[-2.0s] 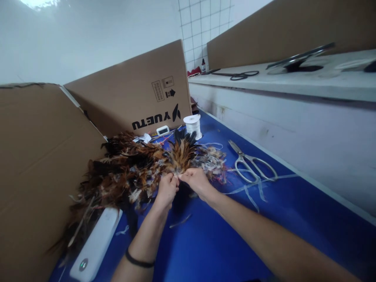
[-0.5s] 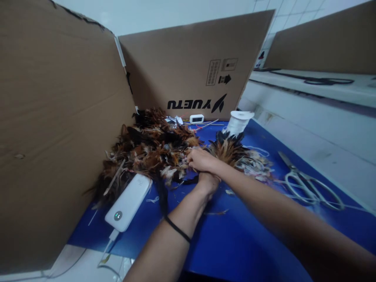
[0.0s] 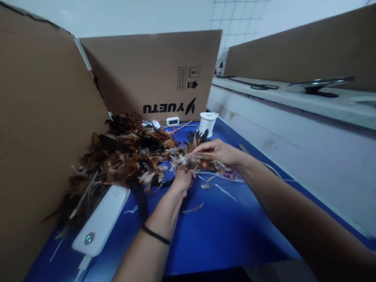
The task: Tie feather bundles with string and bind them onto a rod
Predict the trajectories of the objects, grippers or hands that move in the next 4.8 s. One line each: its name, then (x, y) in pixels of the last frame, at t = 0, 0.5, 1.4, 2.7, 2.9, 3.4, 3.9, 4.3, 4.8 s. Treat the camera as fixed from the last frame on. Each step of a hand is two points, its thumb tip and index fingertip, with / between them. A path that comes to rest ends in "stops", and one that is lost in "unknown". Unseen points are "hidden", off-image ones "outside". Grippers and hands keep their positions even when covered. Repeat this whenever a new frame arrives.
feather duster on a thin rod: (196, 146) (198, 153) (198, 152) (201, 145) (199, 150) (201, 153) (201, 151) (201, 150) (195, 150)
small brown feather bundle: (187, 161) (214, 182) (209, 179) (203, 176) (206, 180) (213, 185) (197, 167) (195, 167) hidden
left hand: (193, 171)/(194, 175) (195, 170)/(195, 175) (197, 171)/(195, 176) (198, 170)/(197, 173) (196, 170)/(196, 174) (199, 171)/(196, 175) (200, 175)/(199, 178) (200, 174)/(197, 175) (195, 170)/(191, 171)
right hand: (197, 157)/(192, 158) (229, 183)/(219, 188) (211, 173)/(204, 176) (198, 169)/(196, 168) (211, 179)/(204, 181) (216, 185)/(210, 187) (202, 172)/(200, 177) (201, 169)/(200, 169) (206, 175)/(204, 172)

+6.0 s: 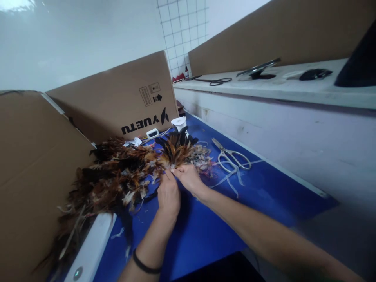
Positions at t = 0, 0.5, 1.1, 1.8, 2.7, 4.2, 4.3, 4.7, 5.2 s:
feather duster on a thin rod: (176, 151) (179, 142) (182, 143) (184, 146) (172, 157) hidden (173, 164) (173, 164) (172, 160)
left hand: (171, 179)/(174, 175) (172, 174)/(170, 165) (174, 170)/(174, 166) (177, 169)/(173, 170) (170, 175)/(168, 185) unknown
right hand: (172, 169)/(180, 178) (175, 165)/(183, 174) (177, 164)/(182, 174) (176, 167)/(178, 178) (173, 179)/(172, 186) (140, 192)/(131, 195) (141, 188)/(137, 192) (141, 187)/(136, 186) (138, 179)/(138, 182)

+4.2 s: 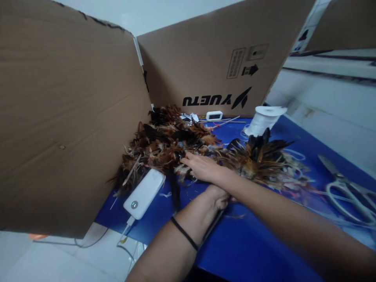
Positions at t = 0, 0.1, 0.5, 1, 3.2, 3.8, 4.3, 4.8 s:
small brown feather bundle: hidden hidden hidden hidden (167, 146) (243, 208) (268, 171) (259, 170)
right hand: (195, 168)/(184, 166) (195, 164)/(189, 166) (198, 164)/(191, 161) (200, 155)/(198, 157) (172, 131)/(174, 131) (274, 210)/(260, 206) (257, 180)/(259, 180) (249, 179)/(254, 179)

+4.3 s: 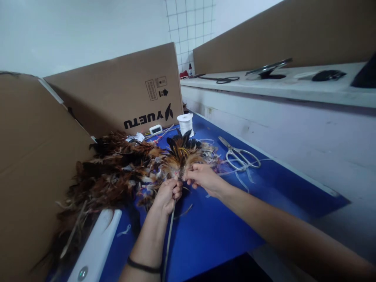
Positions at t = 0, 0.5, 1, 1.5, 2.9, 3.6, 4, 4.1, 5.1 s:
feather duster on a thin rod: (180, 157) (181, 158) (180, 158) (180, 160) (189, 157) (201, 148) (198, 139) (197, 139) (196, 147)
left hand: (182, 179)/(177, 183) (182, 181)/(181, 184) (184, 179)/(184, 183) (184, 180)/(184, 182) (187, 182)/(186, 187) (194, 176)/(196, 174) (196, 165)/(195, 169) (195, 163)/(194, 167) (183, 173)/(184, 174)
right hand: (186, 177)/(187, 176) (182, 178)/(186, 176) (182, 178)/(186, 177) (188, 182)/(189, 182) (189, 179)/(194, 180) (198, 163)/(196, 159) (197, 159)/(201, 167) (198, 158)/(199, 165) (191, 167)/(194, 173)

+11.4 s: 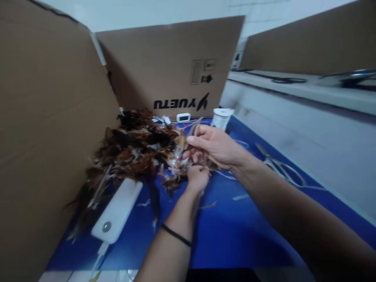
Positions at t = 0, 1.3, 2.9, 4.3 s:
feather duster on a thin rod: (207, 161) (226, 148) (223, 143) (235, 137)
small brown feather bundle: (187, 146) (217, 160) (216, 153) hidden
left hand: (211, 166)/(213, 174) (222, 170)/(217, 178) unknown
right hand: (187, 140)/(193, 140) (223, 168)/(219, 168) (220, 165)/(217, 169) (227, 159)/(230, 170)

